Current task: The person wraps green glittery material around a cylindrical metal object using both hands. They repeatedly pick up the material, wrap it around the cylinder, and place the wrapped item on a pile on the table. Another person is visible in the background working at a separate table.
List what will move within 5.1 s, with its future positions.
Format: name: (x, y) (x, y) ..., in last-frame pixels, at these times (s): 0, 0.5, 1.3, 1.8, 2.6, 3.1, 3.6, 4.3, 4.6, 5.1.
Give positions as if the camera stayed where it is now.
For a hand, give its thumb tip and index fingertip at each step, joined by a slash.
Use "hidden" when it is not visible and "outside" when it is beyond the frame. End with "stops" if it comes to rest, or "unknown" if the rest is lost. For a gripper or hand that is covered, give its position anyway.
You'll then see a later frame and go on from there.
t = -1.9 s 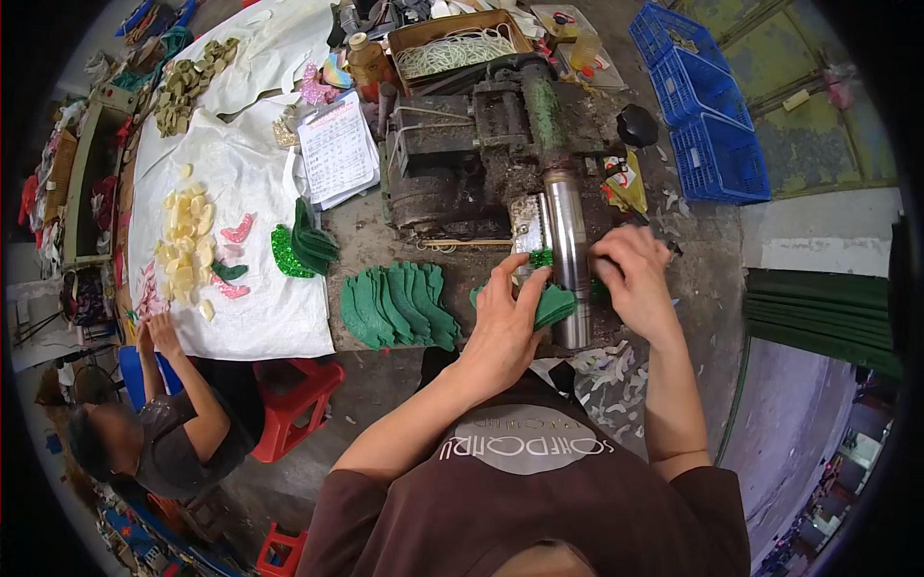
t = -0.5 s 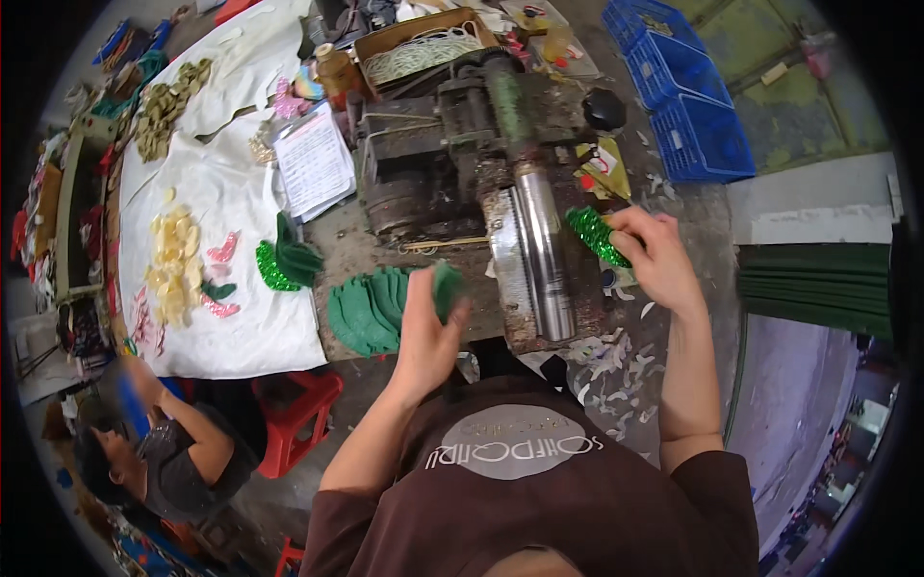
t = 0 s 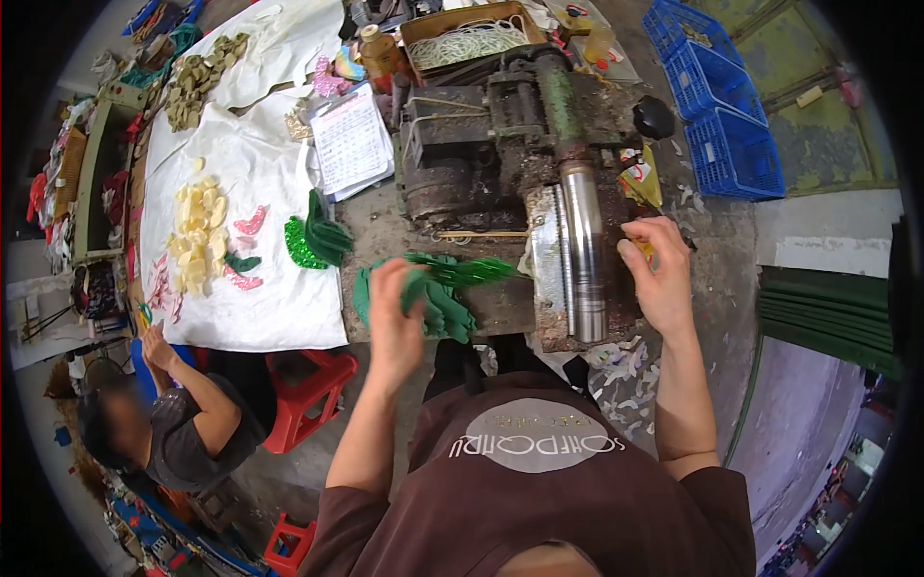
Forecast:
small stack of green glitter cutouts: (416, 293) (428, 304) (562, 294) (392, 310) (506, 268) (522, 286) (418, 332) (544, 282) (538, 293) (370, 296)
green glitter cutout: hidden hidden (615, 282) (391, 278) hidden hidden hidden hidden hidden hidden
green glitter cutout: hidden hidden hidden hidden (615, 262) (550, 273) hidden hidden hidden hidden
green glitter cutout: hidden hidden hidden hidden hidden hidden hidden (589, 289) (620, 262) (403, 263)
left hand: (422, 305)/(427, 274) (449, 324)/(458, 284) (551, 315)/(556, 266) (392, 326)/(398, 298) (518, 280)/(516, 255) (507, 308)/(522, 269) (425, 344)/(434, 325) (543, 287)/(547, 257) (530, 306)/(539, 264) (376, 312)/(375, 277)
right hand: (622, 246)/(626, 233) (555, 291)/(561, 269) (621, 257)/(618, 249) (626, 243)/(629, 229) (609, 266)/(621, 262) (634, 229)/(638, 216) (622, 241)/(627, 229) (588, 279)/(599, 274) (636, 255)/(631, 249) (494, 328)/(484, 314)

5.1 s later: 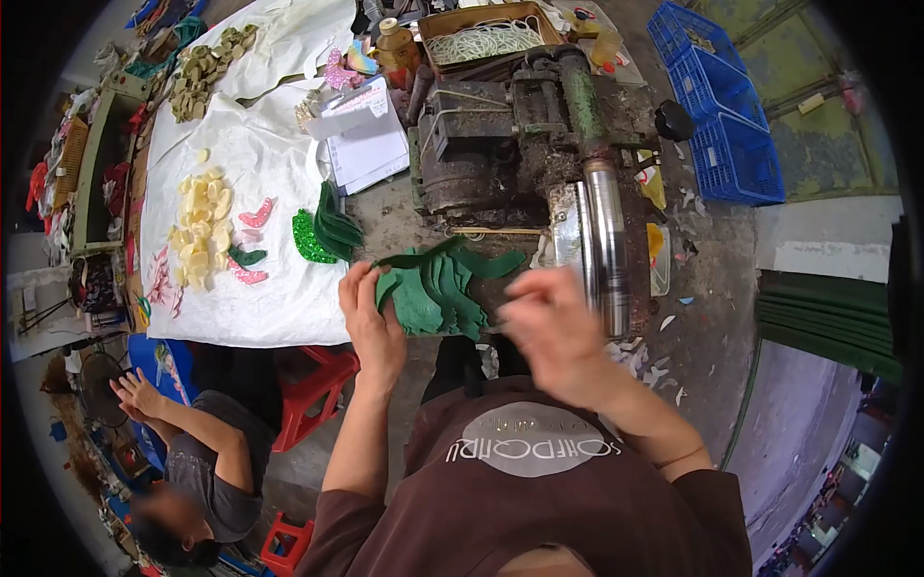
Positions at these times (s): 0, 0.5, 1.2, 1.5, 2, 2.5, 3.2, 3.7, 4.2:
small stack of green glitter cutouts: (387, 288) (440, 330) (408, 306) (449, 287) (510, 270) (425, 277) (517, 276) (494, 256) (491, 281)
green glitter cutout: hidden hidden hidden hidden (653, 245) (486, 258) hidden hidden hidden
green glitter cutout: hidden hidden hidden hidden hidden hidden hidden (631, 233) (546, 270)
left hand: (392, 305)/(393, 269) (438, 347)/(446, 322) (396, 306)/(425, 276) (447, 293)/(459, 240) (519, 281)/(524, 260) (423, 278)/(432, 259) (526, 291)/(554, 236) (507, 253)/(514, 253) (489, 300)/(501, 270)
right hand: (519, 321)/(512, 306) (490, 280)/(484, 255) (441, 316)/(441, 294) (474, 308)/(476, 289) (670, 244)/(669, 248) (637, 239)/(643, 227) (538, 293)/(540, 267) (653, 239)/(652, 236) (633, 244)/(639, 225)

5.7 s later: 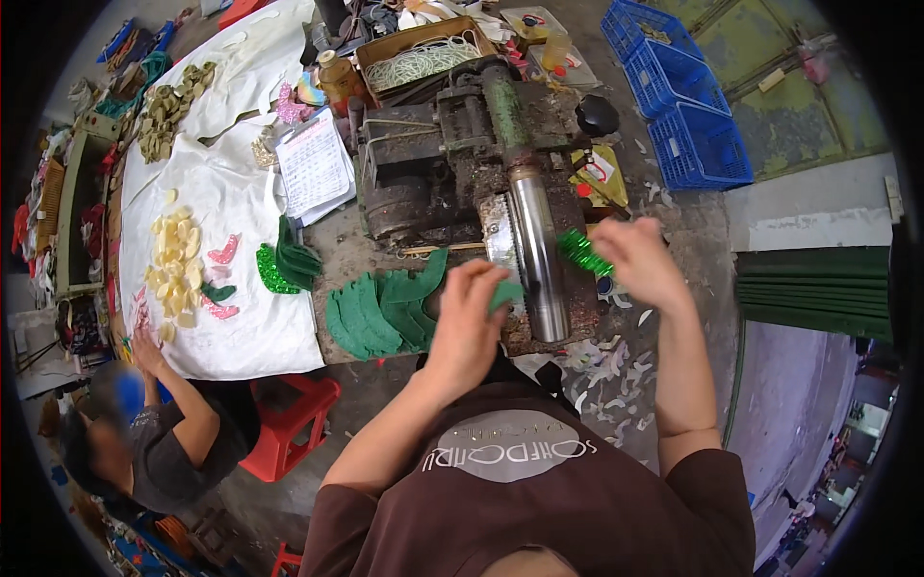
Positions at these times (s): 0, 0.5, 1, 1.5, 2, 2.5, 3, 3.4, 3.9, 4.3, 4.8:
small stack of green glitter cutouts: (504, 294) (342, 309) (408, 311) (452, 287) (410, 298) hidden hidden hidden hidden hidden hidden
green glitter cutout: (585, 252) (372, 280) hidden hidden hidden hidden hidden hidden hidden hidden hidden
green glitter cutout: hidden hidden hidden (590, 231) (471, 287) hidden hidden hidden hidden hidden hidden
green glitter cutout: hidden hidden hidden hidden hidden (362, 322) (600, 250) (483, 286) (479, 289) (383, 293) hidden
left hand: (493, 311)/(504, 274) (339, 316)/(339, 293) (394, 315)/(433, 278) (457, 301)/(463, 274) (409, 306)/(420, 284) (376, 332)/(377, 311) (497, 302)/(494, 270) (423, 294)/(416, 291) (491, 308)/(486, 272) (372, 318)/(368, 305) (302, 298)/(280, 287)
right hand: (597, 250)/(594, 243) (562, 249)/(564, 228) (434, 328)/(429, 302) (610, 234)/(610, 234) (571, 243)/(580, 229) (479, 301)/(483, 284) (612, 248)/(609, 248) (537, 279)/(538, 261) (462, 291)/(460, 274) (425, 293)/(415, 274) (468, 293)/(462, 283)

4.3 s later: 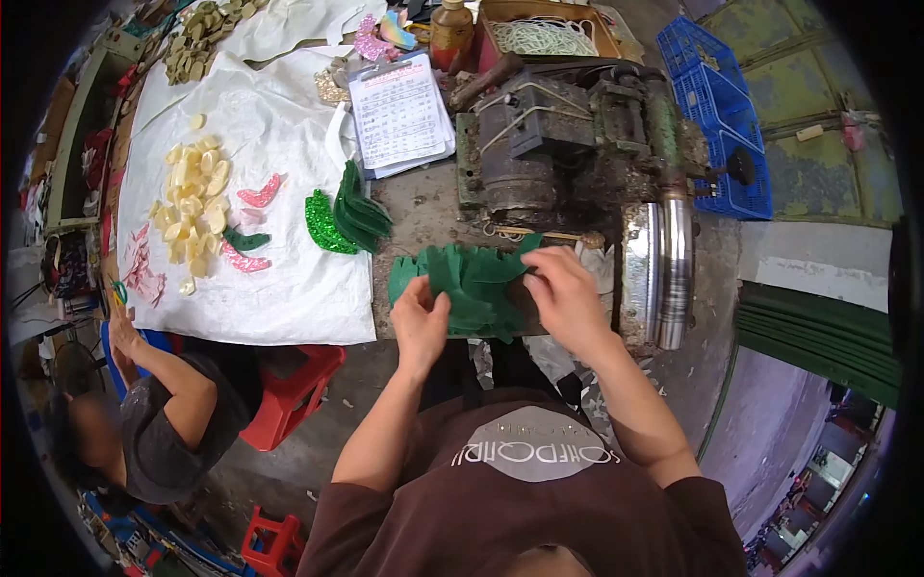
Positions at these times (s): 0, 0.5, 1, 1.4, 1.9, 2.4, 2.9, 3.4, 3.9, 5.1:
thick stack of green glitter cutouts: (346, 216) (346, 216) (358, 203) (336, 211) (363, 257) (480, 249) (586, 277) (622, 288) (643, 312) (597, 268)
green glitter cutout: hidden hidden hidden hidden hidden hidden hidden (666, 285) (631, 271) hidden
left hand: (450, 295)/(446, 280) (355, 260)/(327, 244) (366, 213)/(334, 206) (351, 238)/(325, 206) (378, 245)/(387, 236) (468, 260)/(493, 222) (616, 317)/(588, 217) (634, 302)/(606, 256) (612, 337)/(627, 284) (609, 291)/(589, 256)
right hand: (535, 280)/(530, 258) (545, 281)/(541, 270) (506, 292)/(505, 279) (442, 264)/(444, 233) (464, 230)/(487, 209) (512, 323)/(534, 293) (593, 291)/(601, 263) (675, 297)/(695, 292) (665, 266)/(665, 259) (696, 275)/(703, 270)

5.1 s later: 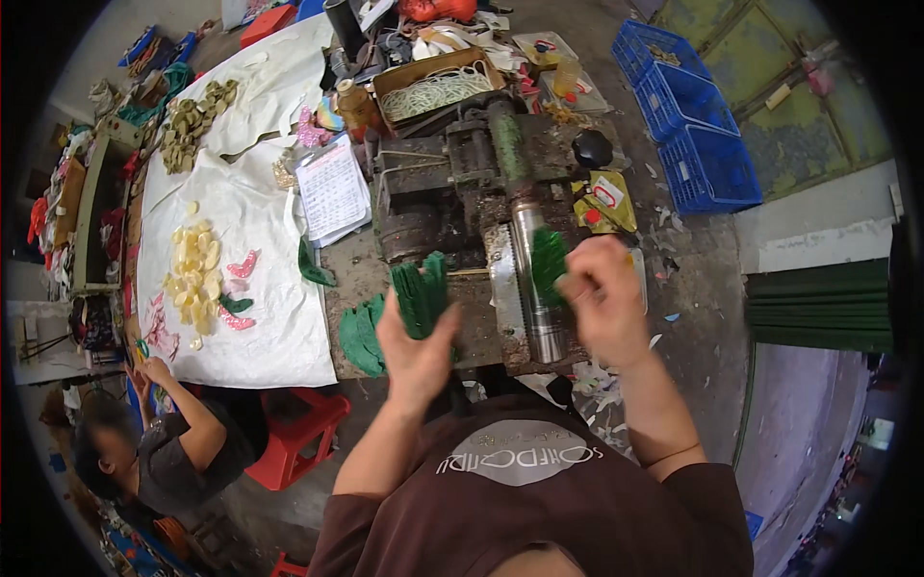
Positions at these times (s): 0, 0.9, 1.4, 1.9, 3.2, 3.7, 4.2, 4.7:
thick stack of green glitter cutouts: (420, 294) (393, 368) (457, 320) (513, 325) (482, 316) (368, 323) (420, 337) (463, 307)
green glitter cutout: hidden hidden hidden hidden (587, 271) (414, 298) hidden hidden
left hand: (465, 314)/(443, 285) (393, 384)/(396, 356) (500, 338)/(480, 289) (504, 354)/(512, 301) (484, 342)/(483, 295) (385, 347)/(379, 309) (450, 366)/(439, 305) (475, 335)/(472, 291)
right hand: (554, 282)/(561, 275) (581, 269)/(586, 252) (504, 317)/(509, 304) (573, 281)/(568, 274) (599, 272)/(603, 270) (572, 273)/(577, 256) (483, 337)/(486, 317) (600, 273)/(601, 268)

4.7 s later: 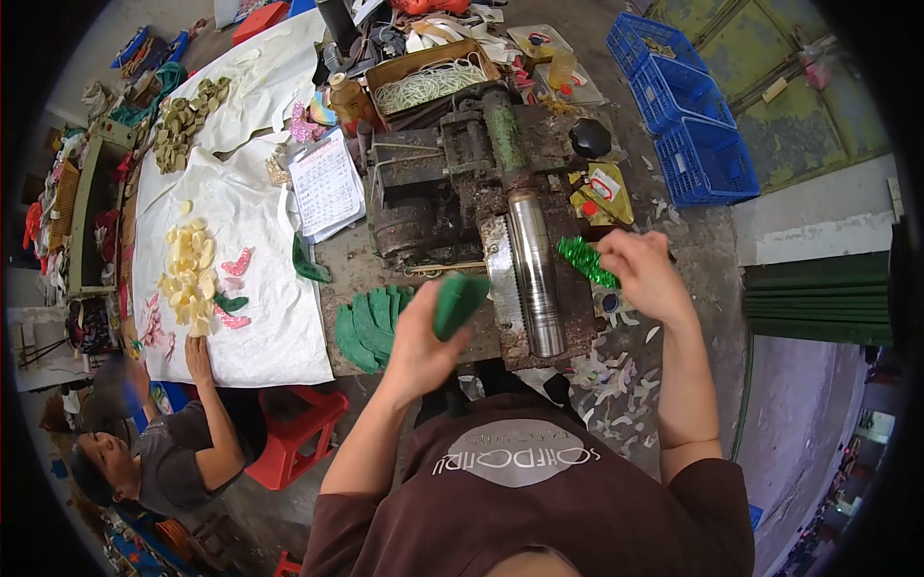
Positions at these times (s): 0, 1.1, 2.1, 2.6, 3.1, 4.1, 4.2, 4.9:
thick stack of green glitter cutouts: (459, 301) (416, 327) (376, 321) (396, 332) (424, 301) (384, 334) (389, 330) (513, 320)
left hand: (472, 329)/(468, 285) (448, 351)/(440, 288) (392, 344)/(384, 308) (424, 361)/(413, 312) (456, 320)/(441, 281) (411, 361)/(404, 317) (424, 354)/(414, 306) (505, 345)/(508, 291)
right hand: (598, 264)/(599, 260) (467, 336)/(469, 313) (575, 259)/(578, 242) (516, 314)/(520, 299) (594, 261)/(596, 254) (525, 304)/(531, 289) (502, 323)/(507, 307) (567, 277)/(565, 270)

